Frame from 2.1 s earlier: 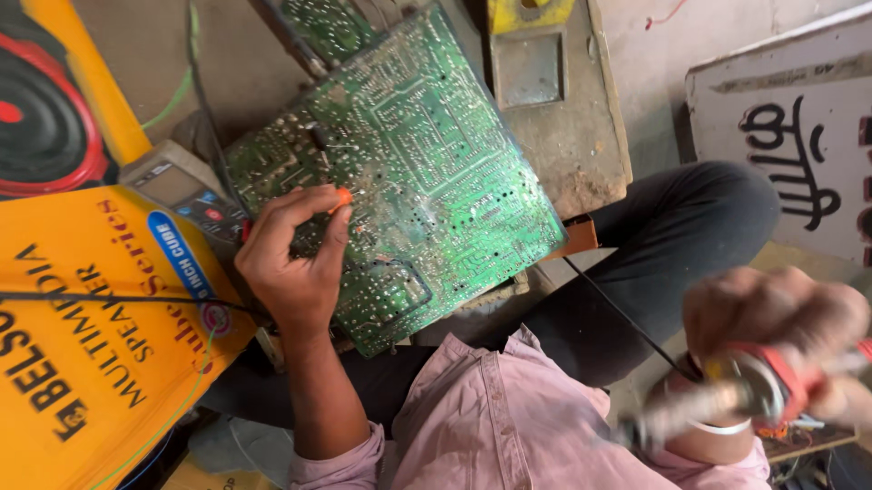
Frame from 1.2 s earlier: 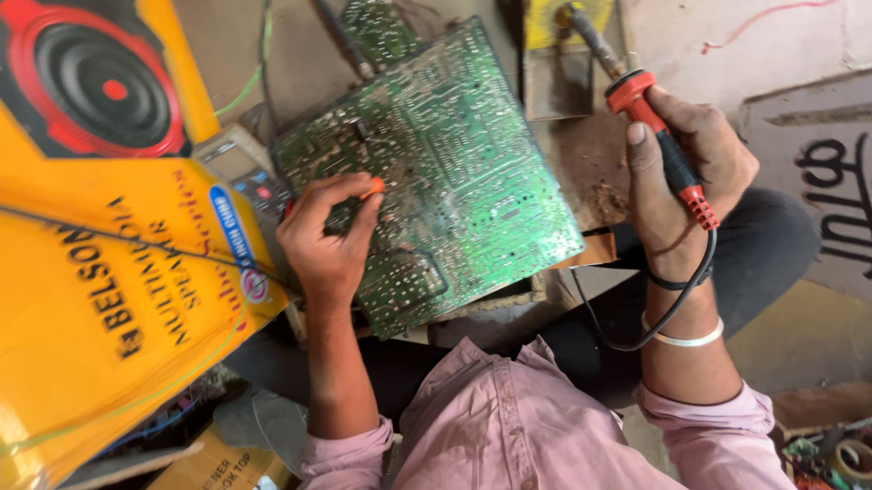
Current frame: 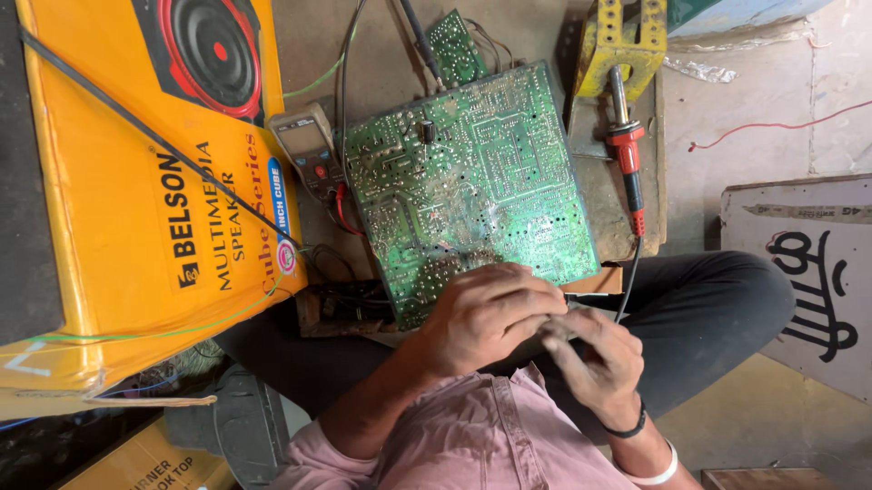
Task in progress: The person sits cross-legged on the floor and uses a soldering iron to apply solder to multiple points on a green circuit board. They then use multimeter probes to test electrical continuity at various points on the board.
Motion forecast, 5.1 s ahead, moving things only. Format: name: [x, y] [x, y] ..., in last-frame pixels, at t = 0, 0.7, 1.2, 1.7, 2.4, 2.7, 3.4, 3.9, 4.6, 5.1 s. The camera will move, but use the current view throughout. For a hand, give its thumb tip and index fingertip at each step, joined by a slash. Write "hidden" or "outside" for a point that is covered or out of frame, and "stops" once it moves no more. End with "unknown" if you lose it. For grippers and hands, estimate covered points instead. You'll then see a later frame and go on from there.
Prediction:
small orange capacitor: [484, 230] [552, 313] [558, 314] [621, 300] [652, 291] [651, 305] [660, 325] hidden hidden hidden
green circuit board: [470, 193] [470, 193] [470, 193] [470, 193] [470, 193] [470, 193] [477, 212] [464, 220] [468, 186] [468, 186]
left hand: [549, 315]/[551, 300] [552, 329]/[549, 308] [562, 327]/[554, 302] [500, 285]/[496, 264] [374, 328]/[364, 323] [397, 319]/[387, 308] [394, 310]/[412, 308] [384, 333]/[397, 305] [533, 307]/[531, 300] [565, 282]/[563, 281]
right hand: [552, 334]/[564, 313] [566, 319]/[578, 308] [573, 325]/[578, 305] [634, 303]/[635, 290] [654, 310]/[643, 302] [659, 316]/[639, 313] [672, 331]/[647, 309] [655, 344]/[638, 349] [670, 330]/[656, 334] [666, 325]/[653, 329]

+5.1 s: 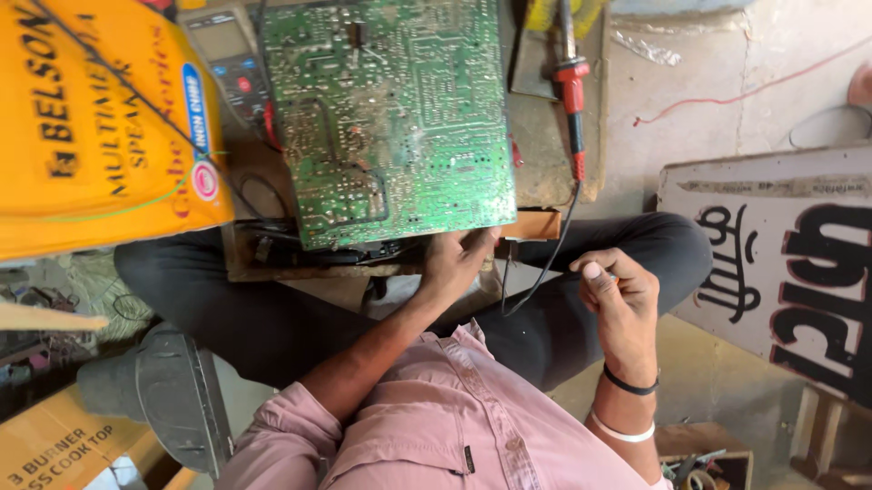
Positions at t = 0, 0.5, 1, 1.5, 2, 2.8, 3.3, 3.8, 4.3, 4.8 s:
small orange capacitor: hidden [515, 308] hidden hidden hidden hidden [535, 94] [531, 104] [532, 110] [537, 109]
red multimeter probe: hidden [487, 318] [576, 362] [684, 391] [565, 317] [407, 309] [360, 124] [365, 113] stops
left hand: [496, 229]/[495, 230] [494, 239]/[510, 257] [456, 201]/[471, 225] [460, 212]/[473, 229] [491, 289]/[502, 262] [430, 287]/[425, 255] [383, 128]/[388, 101] [388, 106]/[391, 92] stops
right hand: [587, 264]/[575, 269] [489, 314]/[496, 314] [561, 356]/[566, 361] [659, 391]/[647, 375] [566, 320]/[548, 302] [439, 327]/[422, 290] [524, 99]/[518, 89] [526, 107]/[524, 97] [528, 109]/[529, 97] [532, 107]/[534, 98]

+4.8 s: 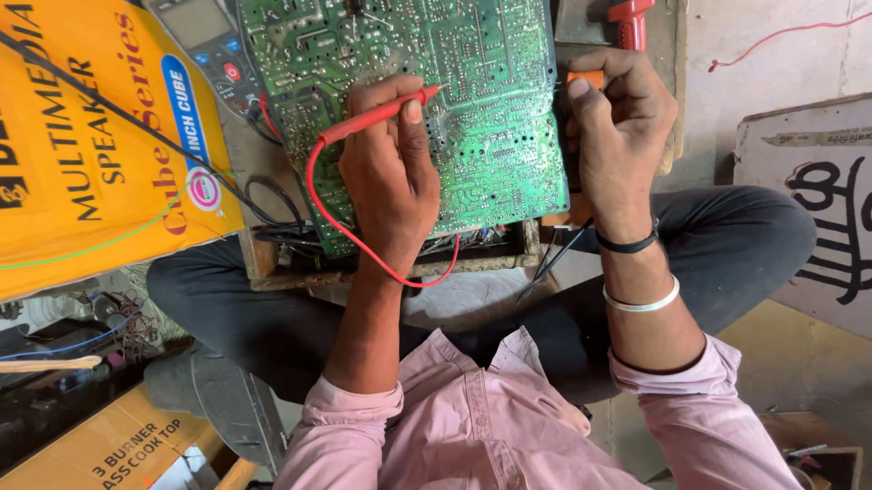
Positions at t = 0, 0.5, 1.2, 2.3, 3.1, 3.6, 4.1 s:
right hand: [580, 79]/[581, 68] [570, 72]/[576, 50] [563, 72]/[582, 32] [572, 71]/[575, 39] [577, 75]/[563, 68] [578, 75]/[562, 73] [584, 80]/[575, 69]

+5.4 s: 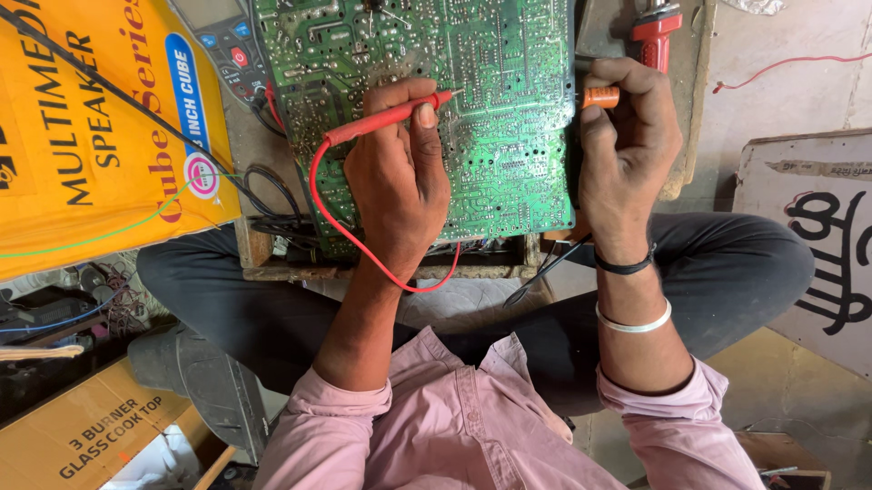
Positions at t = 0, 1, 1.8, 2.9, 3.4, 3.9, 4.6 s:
small orange capacitor: [601, 97] [598, 96] [597, 104] [598, 109] [595, 100] [571, 146] [580, 117]
right hand: [596, 109]/[599, 80] [583, 99]/[602, 83] [590, 107]/[595, 94] [582, 112]/[598, 95] [592, 108]/[604, 91] [582, 121]/[594, 133] [591, 112]/[590, 105]

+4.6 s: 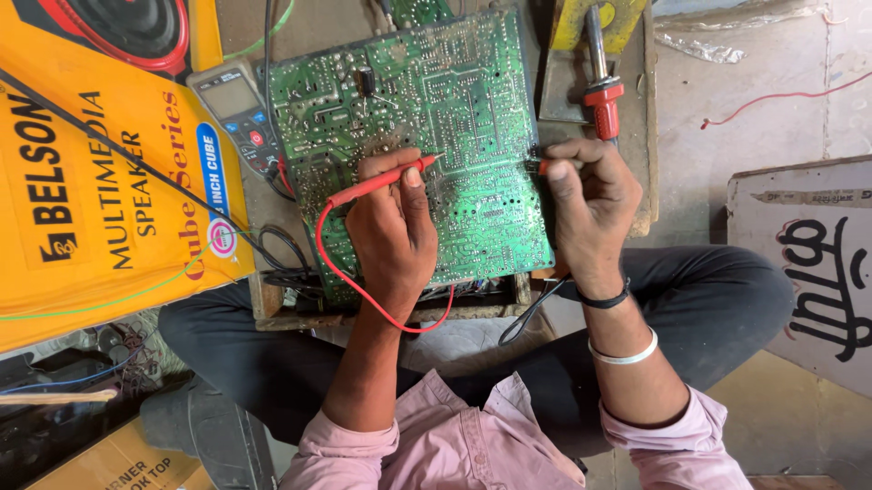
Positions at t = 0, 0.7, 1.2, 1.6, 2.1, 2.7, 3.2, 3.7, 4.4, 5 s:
small orange capacitor: [546, 167] [568, 156] [567, 154] [566, 151] [564, 150] [561, 147] [561, 146] [571, 143] [570, 144] [566, 153]
right hand: [555, 164]/[555, 157] [550, 151]/[555, 141] [550, 146]/[560, 142] [548, 147]/[554, 139] [545, 147]/[549, 142] [541, 143]/[547, 139] [539, 141]/[543, 142] [552, 140]/[557, 134] [555, 146]/[561, 129] [557, 150]/[552, 146]

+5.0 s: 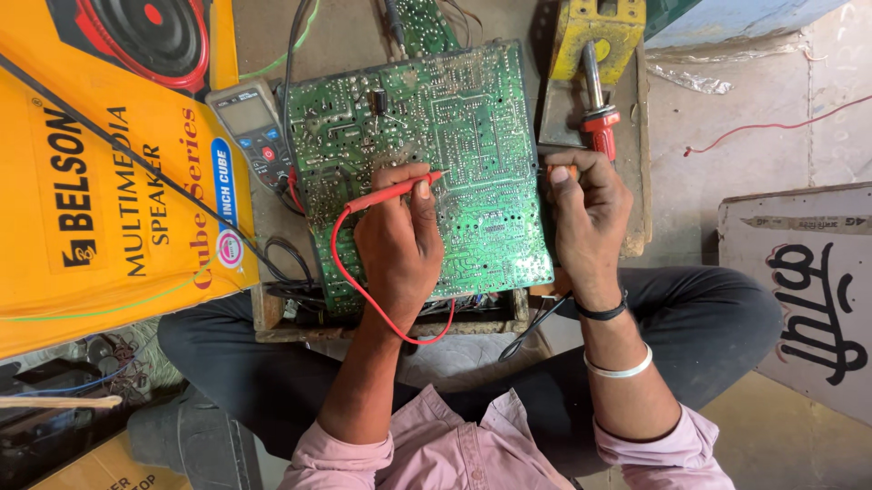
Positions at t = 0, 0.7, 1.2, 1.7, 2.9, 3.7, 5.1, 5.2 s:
right hand: [557, 169]/[552, 165] [551, 168]/[547, 164] [551, 167]/[548, 162] [552, 165]/[547, 163] [545, 171]/[540, 167] [547, 171]/[545, 164] [541, 163]/[539, 158] [540, 165]/[537, 162]

